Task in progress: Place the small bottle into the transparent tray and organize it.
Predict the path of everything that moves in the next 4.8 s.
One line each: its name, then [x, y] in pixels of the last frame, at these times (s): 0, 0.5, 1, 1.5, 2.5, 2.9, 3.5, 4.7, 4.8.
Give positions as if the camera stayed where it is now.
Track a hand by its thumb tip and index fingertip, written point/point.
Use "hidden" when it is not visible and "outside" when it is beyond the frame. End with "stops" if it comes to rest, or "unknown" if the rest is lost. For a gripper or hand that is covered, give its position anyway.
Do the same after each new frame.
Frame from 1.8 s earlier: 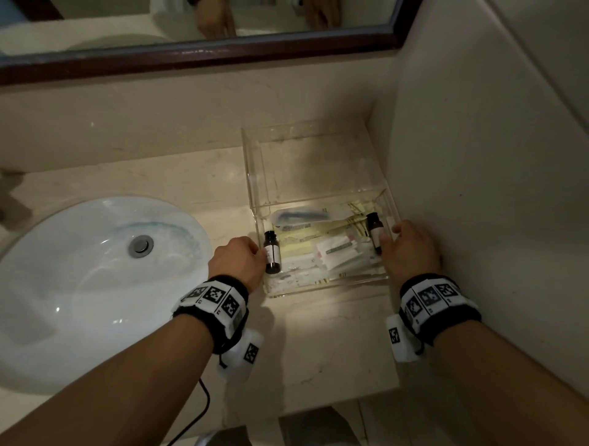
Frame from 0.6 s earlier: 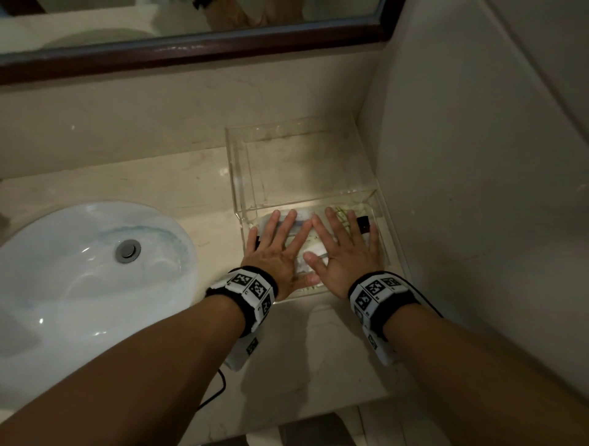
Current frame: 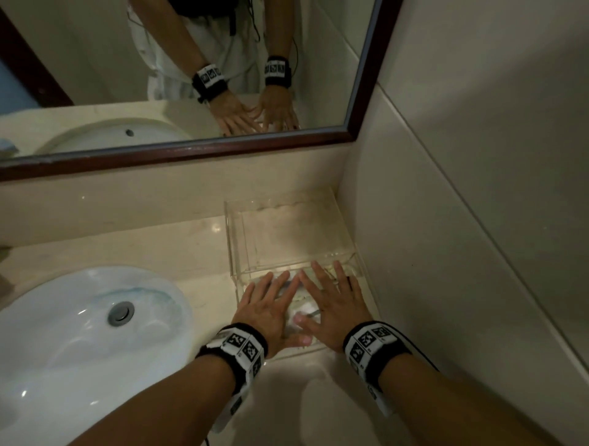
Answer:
left hand: [313, 338]/[297, 274] [312, 337]/[297, 274] [310, 335]/[298, 274] [309, 337]/[290, 281] [309, 325]/[295, 273] [313, 333]/[296, 272] [308, 344]/[290, 292] [302, 340]/[279, 294] [305, 333]/[279, 282]
right hand: [296, 315]/[303, 269] [296, 320]/[303, 282] [295, 315]/[307, 285] [290, 311]/[296, 276] [291, 313]/[304, 283] [288, 313]/[303, 287] [288, 317]/[300, 280] [296, 313]/[306, 279] [297, 313]/[306, 281]

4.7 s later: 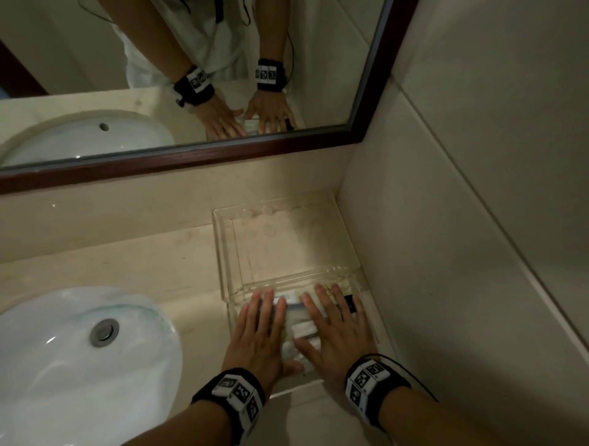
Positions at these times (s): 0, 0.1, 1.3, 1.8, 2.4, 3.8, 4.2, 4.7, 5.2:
transparent tray of toiletries: [300, 331] [300, 331] [300, 331] [305, 335] [303, 334] [295, 305] [296, 302] [293, 294] [292, 286]
left hand: [304, 368]/[277, 312] [307, 362]/[277, 301] [301, 350]/[269, 298] [252, 318]/[245, 307] [233, 328]/[229, 318] [228, 305]/[236, 302] [244, 302]/[242, 315] [255, 289]/[241, 317] [254, 291]/[242, 317]
right hand: [296, 339]/[306, 297] [297, 340]/[306, 300] [303, 339]/[320, 289] [365, 313]/[373, 301] [366, 324]/[366, 327] [360, 295]/[358, 309] [341, 290]/[352, 293] [339, 281]/[349, 290] [344, 274]/[349, 294]

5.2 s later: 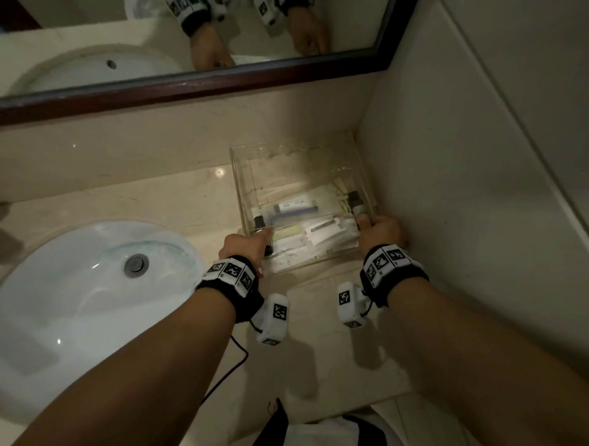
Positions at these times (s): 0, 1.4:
transparent tray of toiletries: [309, 223] [303, 196]
left hand: [273, 226]/[262, 250] [262, 235]/[250, 230]
right hand: [360, 213]/[364, 232] [343, 213]/[351, 221]

